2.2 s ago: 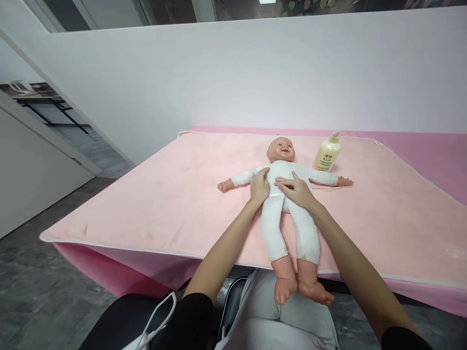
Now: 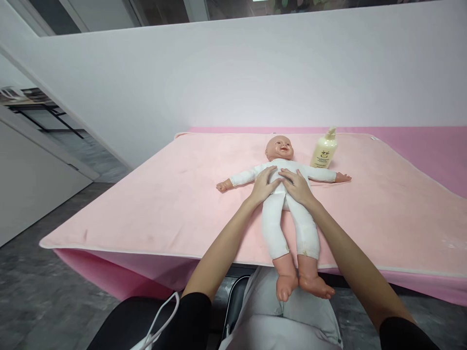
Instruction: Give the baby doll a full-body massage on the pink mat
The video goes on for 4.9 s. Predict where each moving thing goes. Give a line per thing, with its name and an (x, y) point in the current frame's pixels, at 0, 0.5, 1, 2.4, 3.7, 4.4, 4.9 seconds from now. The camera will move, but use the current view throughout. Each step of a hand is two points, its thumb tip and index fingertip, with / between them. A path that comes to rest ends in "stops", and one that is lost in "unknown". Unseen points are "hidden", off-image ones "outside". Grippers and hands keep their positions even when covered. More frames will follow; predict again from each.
left hand: (277, 178)/(277, 167) (279, 178)/(275, 165) (263, 183)/(273, 167) (275, 175)/(278, 170) (281, 180)/(285, 171) (257, 174)/(255, 167) (248, 173)/(244, 173)
right hand: (282, 180)/(275, 175) (290, 175)/(289, 166) (292, 183)/(279, 180) (289, 175)/(289, 167) (286, 172)/(286, 160) (297, 169)/(299, 167) (310, 172)/(309, 170)

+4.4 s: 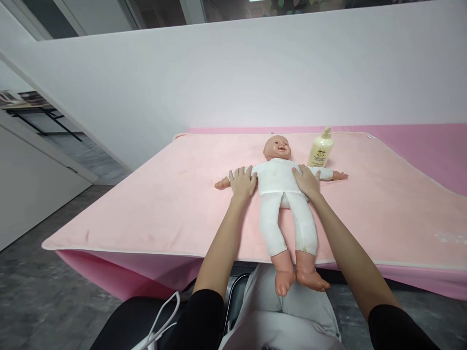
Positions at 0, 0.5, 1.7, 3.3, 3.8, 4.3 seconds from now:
left hand: (256, 174)/(253, 167) (246, 172)/(243, 173) (228, 174)/(229, 167) unknown
right hand: (294, 168)/(296, 166) (307, 171)/(307, 169) (333, 169)/(337, 169) (315, 167)/(313, 170) (320, 163)/(330, 163) unknown

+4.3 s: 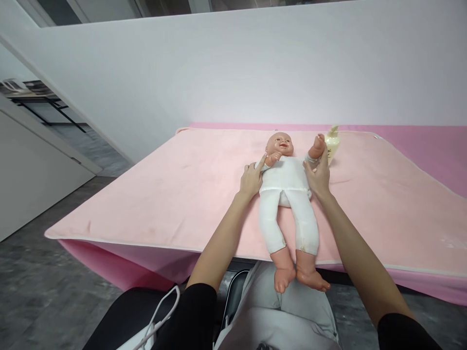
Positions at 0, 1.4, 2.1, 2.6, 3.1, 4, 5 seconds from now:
left hand: (258, 173)/(264, 156) (268, 172)/(274, 159) (242, 160)/(239, 157) (235, 159)/(238, 158) unknown

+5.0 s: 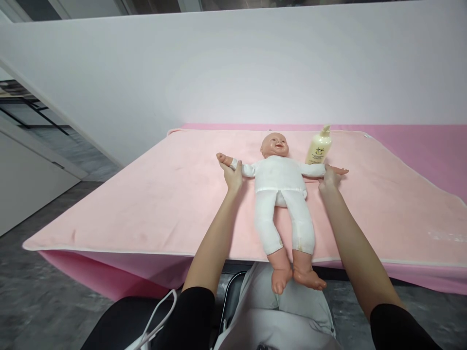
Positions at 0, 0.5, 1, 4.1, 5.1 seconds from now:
left hand: (240, 161)/(220, 154) (248, 165)/(239, 149) (253, 171)/(261, 156) (254, 161)/(250, 155) (265, 173)/(268, 163)
right hand: (326, 164)/(346, 163) (317, 160)/(345, 146) (300, 169)/(294, 150) (303, 165)/(309, 157) (297, 174)/(292, 170)

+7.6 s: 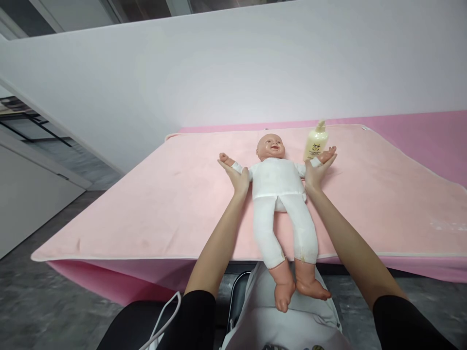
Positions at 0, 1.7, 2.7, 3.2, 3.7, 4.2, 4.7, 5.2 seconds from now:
left hand: (246, 167)/(220, 156) (248, 168)/(236, 155) (252, 169)/(242, 153) unknown
right hand: (307, 162)/(333, 150) (306, 167)/(332, 155) (301, 171)/(293, 154) (320, 163)/(320, 160) (312, 165)/(315, 151) (303, 171)/(291, 163) (314, 163)/(324, 152) (317, 162)/(328, 152)

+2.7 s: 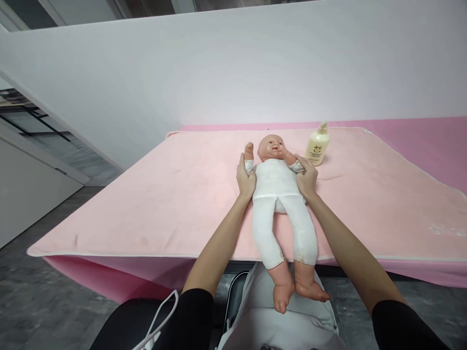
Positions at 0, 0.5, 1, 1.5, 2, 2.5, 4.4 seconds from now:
right hand: (301, 173)/(294, 156) (321, 165)/(320, 163) (313, 167)/(317, 153) (304, 172)/(292, 164) (315, 165)/(325, 154) (318, 164)/(329, 154) (314, 164)/(318, 150)

